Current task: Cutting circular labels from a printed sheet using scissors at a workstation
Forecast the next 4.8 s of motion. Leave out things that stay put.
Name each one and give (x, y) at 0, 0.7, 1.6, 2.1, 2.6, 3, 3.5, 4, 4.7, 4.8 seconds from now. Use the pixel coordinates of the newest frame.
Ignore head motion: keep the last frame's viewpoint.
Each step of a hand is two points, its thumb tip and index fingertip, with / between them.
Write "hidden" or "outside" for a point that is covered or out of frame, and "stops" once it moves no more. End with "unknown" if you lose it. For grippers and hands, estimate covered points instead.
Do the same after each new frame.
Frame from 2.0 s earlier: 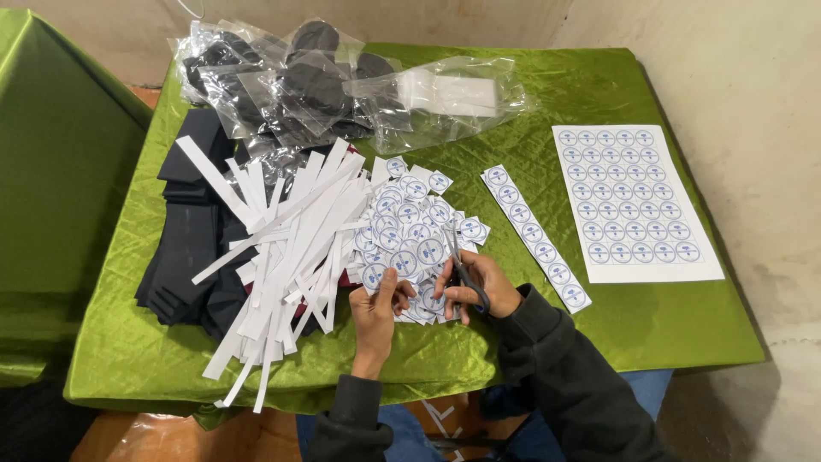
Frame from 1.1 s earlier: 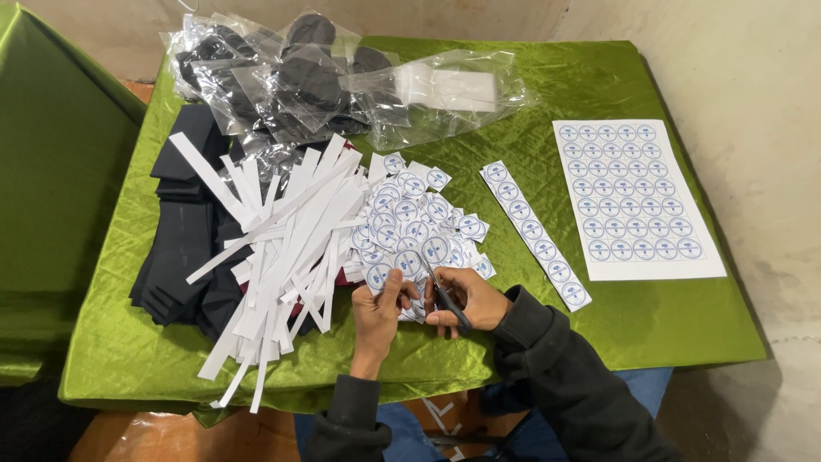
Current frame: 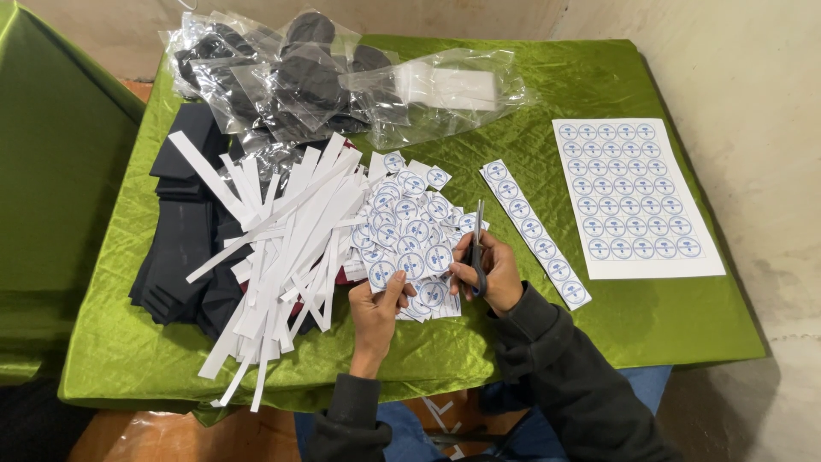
black-handled scissors: (477, 252) (477, 252) (476, 252) (477, 252) (477, 252) (477, 252) (447, 285) (444, 296) stops
short strip of round labels: (410, 266) (411, 265) (412, 266) (412, 265) (411, 266) (412, 265) (394, 258) (408, 261) stops
right hand: (451, 265)/(458, 248) (451, 265)/(458, 248) (450, 267)/(458, 248) (451, 267)/(458, 248) (450, 267)/(457, 248) (450, 267)/(457, 248) (429, 311)/(429, 288) (421, 317)/(425, 297) stops

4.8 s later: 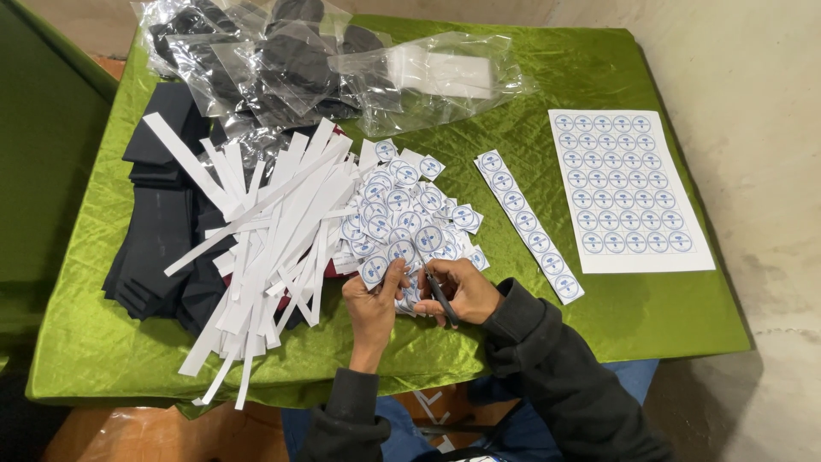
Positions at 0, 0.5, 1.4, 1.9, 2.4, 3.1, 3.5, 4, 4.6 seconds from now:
black-handled scissors: (439, 294) (436, 291) (459, 252) (449, 270) (440, 290) stops
short strip of round labels: (402, 254) (403, 254) (410, 272) (396, 241) (415, 247) (417, 247) (416, 245) (417, 249) (407, 259)
left hand: (402, 260)/(409, 287) (403, 262)/(411, 279) (423, 278)/(420, 298) (382, 260)/(410, 271) (400, 264)/(416, 284) stops
right hand: (414, 309)/(418, 291) (413, 311)/(418, 292) (432, 268)/(438, 255) (424, 288)/(427, 271) (418, 311)/(424, 294) stops

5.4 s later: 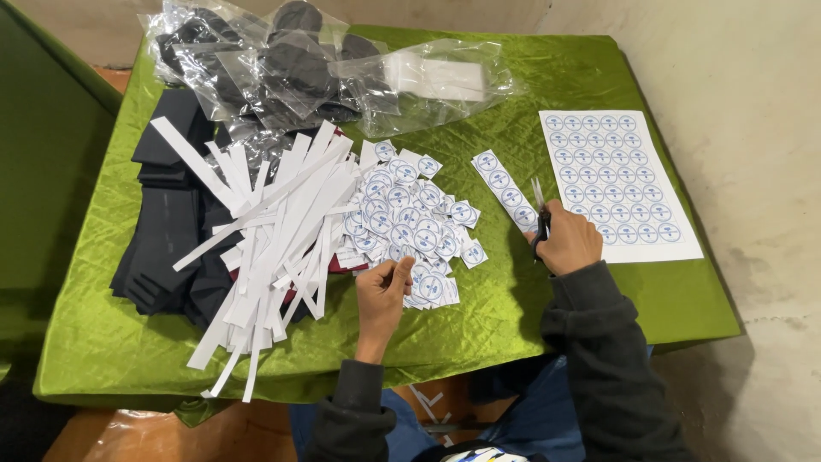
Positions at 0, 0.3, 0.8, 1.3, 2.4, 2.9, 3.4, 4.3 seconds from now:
black-handled scissors: (543, 218) (548, 214) (549, 215) (516, 230) (454, 255) (431, 284) stops
long strip of round labels: (520, 212) (520, 206) (523, 209) (468, 242) (332, 278) (343, 276) stops
left hand: (407, 256)/(412, 289) (406, 257)/(409, 291) (408, 258)/(409, 289) (444, 284)/(430, 271) (372, 252)/(394, 269) (384, 257)/(401, 269) (391, 251)/(402, 265) (392, 250)/(403, 272)
right hand: (528, 235)/(549, 215) (533, 232)/(553, 211) (534, 233)/(555, 214) (507, 254)/(511, 227) (436, 275)/(433, 260) (412, 305)/(416, 285) (406, 301)/(413, 284) (407, 299)/(414, 282)

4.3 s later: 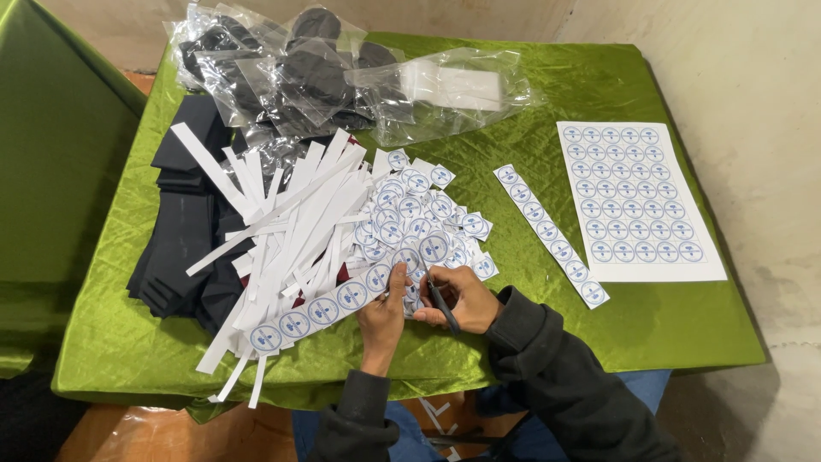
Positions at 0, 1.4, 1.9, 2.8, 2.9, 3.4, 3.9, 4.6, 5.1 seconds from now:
black-handled scissors: (437, 299) (454, 265) (442, 293) stops
left hand: (400, 264)/(411, 287) (418, 262)/(421, 271) (370, 267)/(394, 285) (408, 264)/(416, 286) (410, 262)/(416, 286) (402, 262)/(414, 284) (406, 262)/(416, 285) (411, 263)/(416, 291) (409, 254)/(416, 280)
right hand: (413, 314)/(421, 298) (426, 281)/(435, 270) (417, 314)/(420, 297) (411, 319)/(418, 301) (410, 319)/(418, 301) (411, 318)/(419, 299) (412, 316)/(421, 301) stops

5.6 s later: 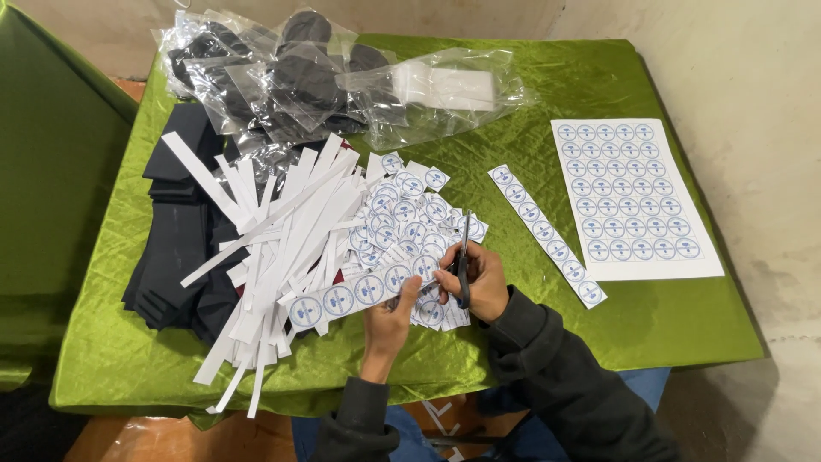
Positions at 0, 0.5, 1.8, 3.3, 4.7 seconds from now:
black-handled scissors: (463, 263) (433, 305) (433, 299) (456, 265) (435, 306)
long strip of round labels: (367, 291) (363, 292) (375, 288) (385, 290) (386, 281)
left hand: (418, 273)/(417, 303) (379, 272)/(400, 302) (391, 268)/(408, 299) (426, 276)/(427, 279) (406, 274)/(418, 304)
right hand: (434, 271)/(442, 264) (408, 326)/(413, 307) (411, 320)/(421, 309) (429, 278)/(437, 273) (409, 325)/(417, 308)

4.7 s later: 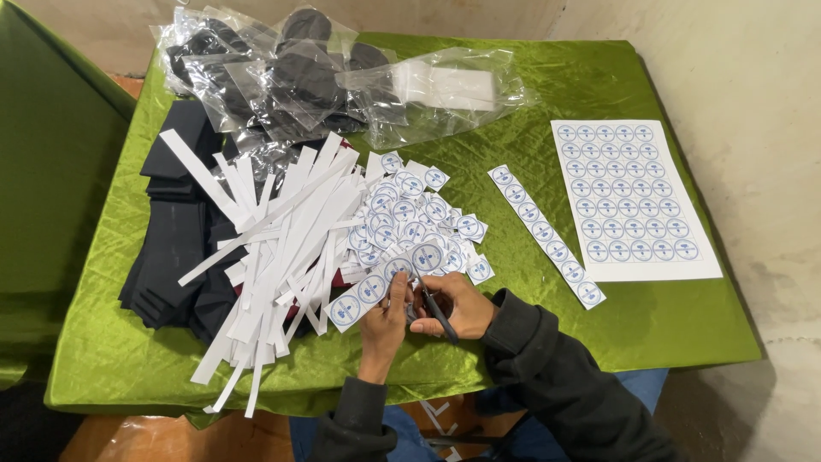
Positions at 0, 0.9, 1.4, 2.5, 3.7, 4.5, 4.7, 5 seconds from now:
black-handled scissors: (434, 307) (434, 305) (433, 301) (458, 265) (435, 305) (438, 307) (437, 306) (436, 300)
long strip of round labels: (385, 281) (386, 283) (388, 283) (391, 294) (400, 272) stops
left hand: (405, 275)/(417, 304) (402, 273)/(414, 300) (403, 278)/(415, 288) (430, 275)/(433, 279) (402, 274)/(414, 303) (402, 270)/(416, 293) stops
right hand: (408, 326)/(416, 309) (410, 326)/(419, 312) (409, 323)/(417, 307) (429, 278)/(435, 267) (411, 322)/(420, 310) stops

